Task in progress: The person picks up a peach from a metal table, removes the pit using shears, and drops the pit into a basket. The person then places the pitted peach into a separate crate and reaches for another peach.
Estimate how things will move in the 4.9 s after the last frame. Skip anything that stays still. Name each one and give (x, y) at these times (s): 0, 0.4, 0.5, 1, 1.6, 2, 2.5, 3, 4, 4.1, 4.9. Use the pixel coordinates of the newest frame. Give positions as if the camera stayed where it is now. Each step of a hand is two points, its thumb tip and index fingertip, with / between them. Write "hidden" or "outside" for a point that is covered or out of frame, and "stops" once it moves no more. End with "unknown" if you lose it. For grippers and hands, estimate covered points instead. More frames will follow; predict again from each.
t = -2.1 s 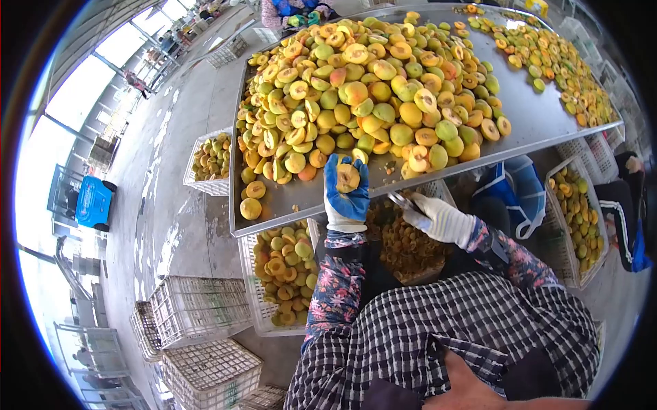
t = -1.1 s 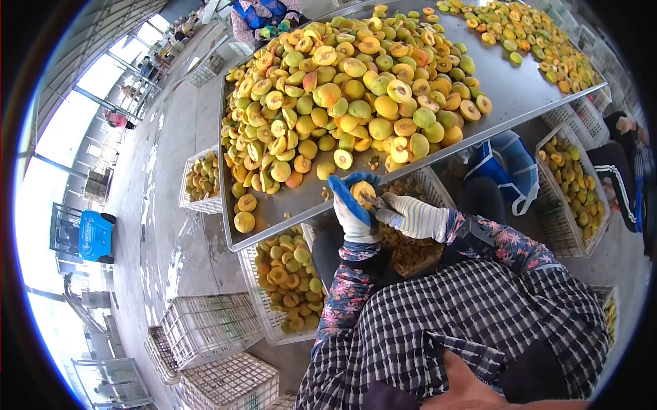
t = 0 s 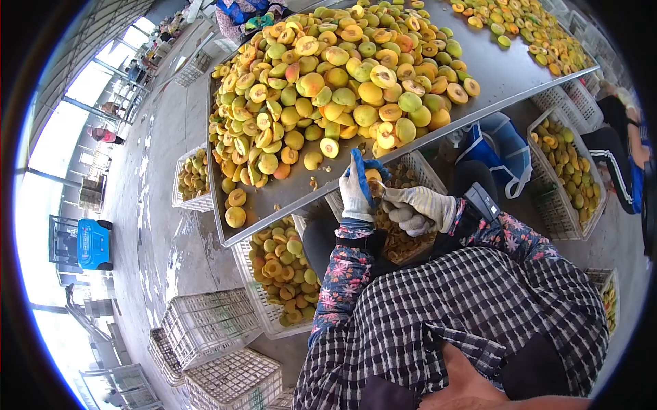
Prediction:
metal pitting shears: (382, 192) (414, 204) (413, 204) (403, 210) (362, 180) (366, 192) (365, 195) (409, 206) (406, 200) (401, 197) (384, 173)
yellow peach half: (373, 179) (318, 210) hidden hidden hidden hidden hidden hidden hidden hidden hidden
yellow peach half: (313, 160) (313, 160) (313, 160) (310, 154) (332, 182) (347, 184) (353, 185) (334, 206) hidden hidden hidden
yellow peach half: (330, 148) (330, 148) (330, 148) (330, 148) (330, 148) (330, 148) (330, 148) (330, 148) (330, 148) (330, 148) (331, 173)
left hand: (355, 152)/(374, 165) (299, 189)/(310, 191) (286, 202)/(284, 204) (323, 163)/(312, 147) (299, 175)/(323, 158) (320, 170)/(342, 167) (328, 165)/(348, 169) (325, 195)/(325, 194) (333, 146)/(325, 151) (330, 146)/(322, 151) (308, 155)/(331, 148)
right hand: (388, 191)/(389, 212) (419, 214)/(424, 207) (420, 216)/(425, 206) (412, 220)/(414, 208) (371, 198)/(372, 183) (371, 210)/(370, 188) (370, 200)/(374, 218) (417, 217)/(424, 220) (412, 214)/(414, 205) (408, 211)/(412, 204) (389, 191)/(387, 180)

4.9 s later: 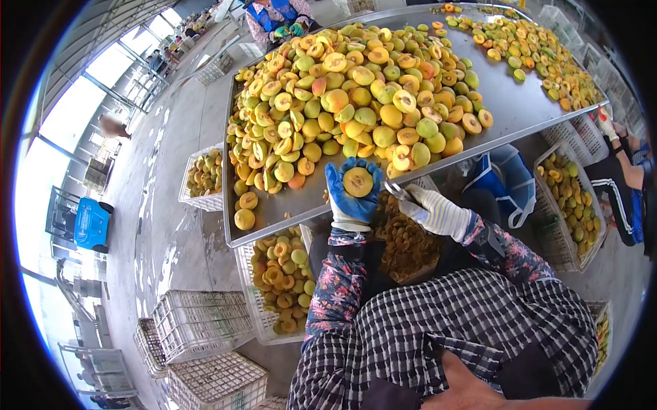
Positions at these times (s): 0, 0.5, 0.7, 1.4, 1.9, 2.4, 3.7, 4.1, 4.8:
metal pitting shears: (398, 192) (381, 203) (380, 204) (379, 214) (379, 209) (379, 216) (423, 234) (414, 234) (403, 205)
yellow peach half: (357, 182) (364, 193) (370, 195) (384, 194) (395, 191) (388, 197) hidden hidden hidden
yellow peach half: hidden hidden hidden hidden hidden hidden hidden (330, 173) (356, 196)
left hand: (329, 166)/(351, 162) (337, 180)/(362, 177) (341, 183)/(362, 181) (334, 186)/(360, 185) (347, 189)/(364, 186) (351, 178)/(371, 193) (311, 166)/(304, 162) (332, 178)/(326, 174) (332, 189)/(348, 178)
right hand: (402, 209)/(401, 198) (385, 212)/(385, 196) (387, 217)/(388, 202) (380, 224)/(377, 218) (381, 213)/(390, 231) (379, 224)/(384, 225) (427, 243)/(419, 225) (425, 244)/(412, 227) (408, 217)/(401, 203)

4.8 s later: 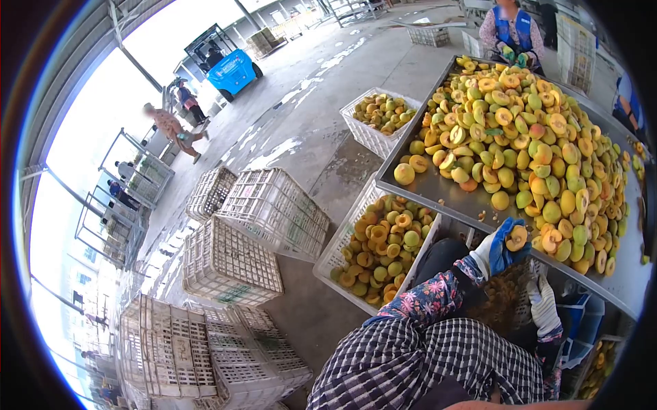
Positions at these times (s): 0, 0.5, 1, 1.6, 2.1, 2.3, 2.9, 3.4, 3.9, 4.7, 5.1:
metal pitting shears: (534, 274) (528, 255) (518, 265) (522, 273) (517, 273) (517, 274) (519, 277) (517, 292) (517, 297) (527, 277) (533, 265)
yellow peach half: (515, 238) (519, 244) (517, 250) (514, 256) (517, 255) (516, 259) (520, 263) hidden hidden hidden hidden
yellow peach half: (468, 184) (468, 184) (468, 184) (468, 184) (468, 184) (468, 184) (468, 184) (468, 184) (454, 187) (501, 209) (525, 251)
left hand: (507, 217)/(520, 219) (509, 228)/(524, 226) (507, 230)/(521, 241) (521, 257)/(523, 249) (517, 255)/(516, 230) (517, 258)/(524, 232) (521, 266)/(528, 235) (520, 242)/(514, 248) (454, 187)/(446, 182) (499, 198)/(502, 192) (535, 238)/(536, 238)
right hand: (530, 285)/(532, 271) (523, 271)/(530, 265) (518, 277)/(525, 267) (517, 283)/(524, 265) (512, 284)/(519, 262) (511, 285)/(515, 269) (518, 281)/(508, 289) (515, 304)/(514, 295) (516, 307)/(521, 298) (524, 292)/(530, 277) (530, 276)/(539, 270)

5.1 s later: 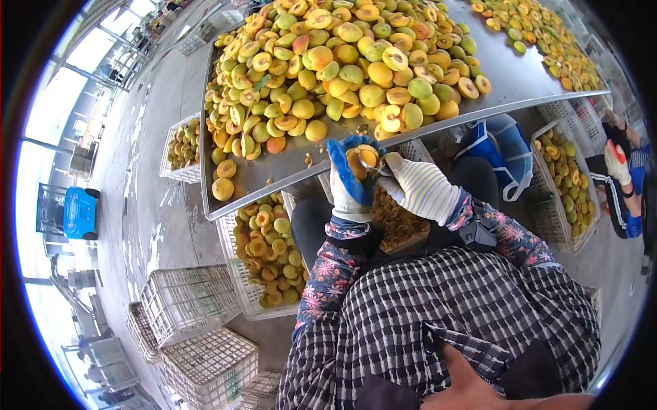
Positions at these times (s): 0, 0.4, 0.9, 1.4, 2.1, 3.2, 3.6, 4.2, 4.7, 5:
metal pitting shears: (379, 169) (383, 169) (378, 175) (379, 180) (381, 189) (385, 193) (404, 193) (406, 196) (406, 194) (375, 165)
yellow peach half: (361, 161) (351, 161) (362, 165) (364, 171) (367, 181) (366, 172) (306, 196) hidden hidden hidden
yellow peach half: (316, 130) (316, 130) (316, 130) (316, 130) (316, 130) (316, 130) (316, 130) (307, 128) (299, 126) (335, 155)
left hand: (351, 149)/(359, 143) (334, 148)/(340, 139) (338, 155)/(355, 146) (329, 154)/(363, 151) (334, 148)/(374, 166) (334, 151)/(360, 154) (292, 180)/(293, 173) (330, 135)/(319, 116) (312, 129)/(306, 119) (312, 143)/(328, 132)
right hand: (385, 180)/(390, 167) (391, 191)/(392, 175) (382, 189)/(384, 175) (383, 196)/(381, 186) (382, 196)/(381, 211) (398, 207)/(402, 196) (413, 206)/(420, 193) (413, 207)/(417, 192) (411, 205)/(415, 193) (383, 185)/(389, 168)

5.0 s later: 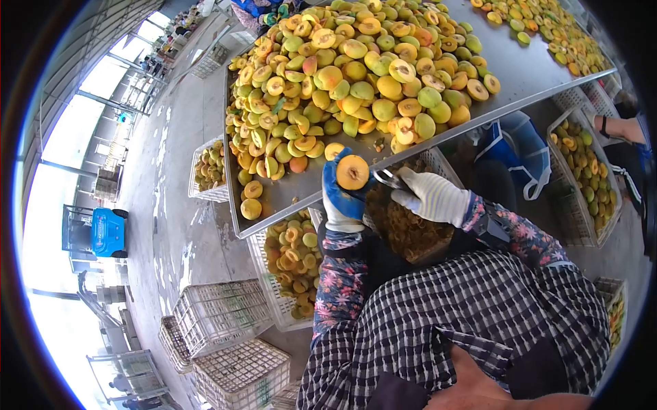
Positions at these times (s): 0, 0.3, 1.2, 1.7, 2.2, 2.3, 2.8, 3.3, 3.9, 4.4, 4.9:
metal pitting shears: (389, 180) (384, 186) (388, 200) (388, 201) (388, 200) (386, 200) (394, 204) (430, 203) (430, 205) (386, 171) (381, 192)
yellow peach half: (352, 172) (369, 178) (376, 188) (379, 192) (378, 192) (380, 194) (388, 188) hidden hidden hidden hidden
yellow peach half: (335, 152) (335, 152) (335, 152) (335, 152) (335, 152) (335, 152) (335, 152) (335, 152) (342, 141) (345, 174) (365, 183)
left hand: (328, 164)/(343, 152) (348, 172)/(358, 159) (346, 176)/(369, 172) (351, 176)/(376, 175) (352, 178)/(373, 174) (355, 172)/(377, 176) (377, 174)/(385, 179) (295, 220)/(290, 220) (350, 147)/(334, 137) (321, 164)/(329, 152) (346, 174)/(359, 164)
right hand: (398, 198)/(402, 182) (391, 201)/(395, 182) (393, 210)/(394, 200) (390, 219)/(383, 213) (389, 203)/(392, 219) (391, 203)/(395, 221) (402, 203)/(404, 225) (439, 216)/(431, 194) (437, 216)/(434, 196) (394, 190)/(392, 171) (390, 202)/(392, 187)

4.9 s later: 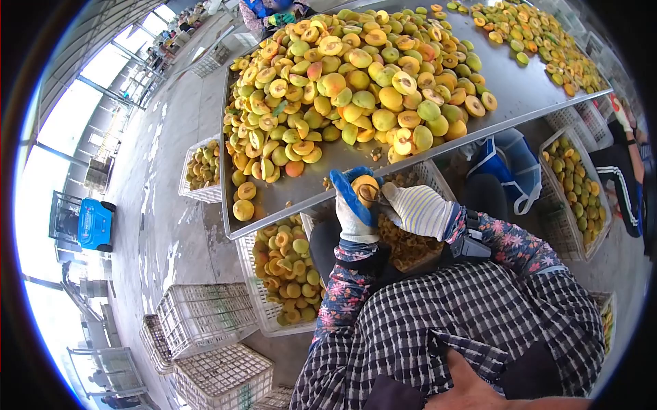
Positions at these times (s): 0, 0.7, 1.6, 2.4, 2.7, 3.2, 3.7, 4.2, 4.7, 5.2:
metal pitting shears: (379, 199) (386, 213) (384, 213) (429, 222) (416, 221) (418, 226) (403, 197) (395, 171) (389, 201) (393, 202)
yellow peach half: (364, 189) (371, 203) (374, 203) (274, 239) hidden hidden hidden hidden hidden hidden
yellow peach half: hidden hidden hidden hidden hidden hidden (339, 165) (376, 192) (376, 200) (379, 195)
left hand: (347, 178)/(360, 170) (336, 185)/(366, 185) (348, 171)/(375, 187) (279, 226)/(271, 231) (269, 179)/(260, 175) (326, 156)/(321, 146) (342, 172)/(328, 150) (349, 180)/(369, 174) (347, 185)/(373, 181) (361, 186)/(372, 179)
right hand: (387, 209)/(390, 195) (389, 220)/(388, 216) (388, 208)/(387, 228) (437, 233)/(433, 215) (424, 232)/(421, 216) (423, 238)/(424, 224) (408, 213)/(405, 202) (392, 192)/(390, 175) (397, 212)/(398, 198) (399, 216)/(399, 204)

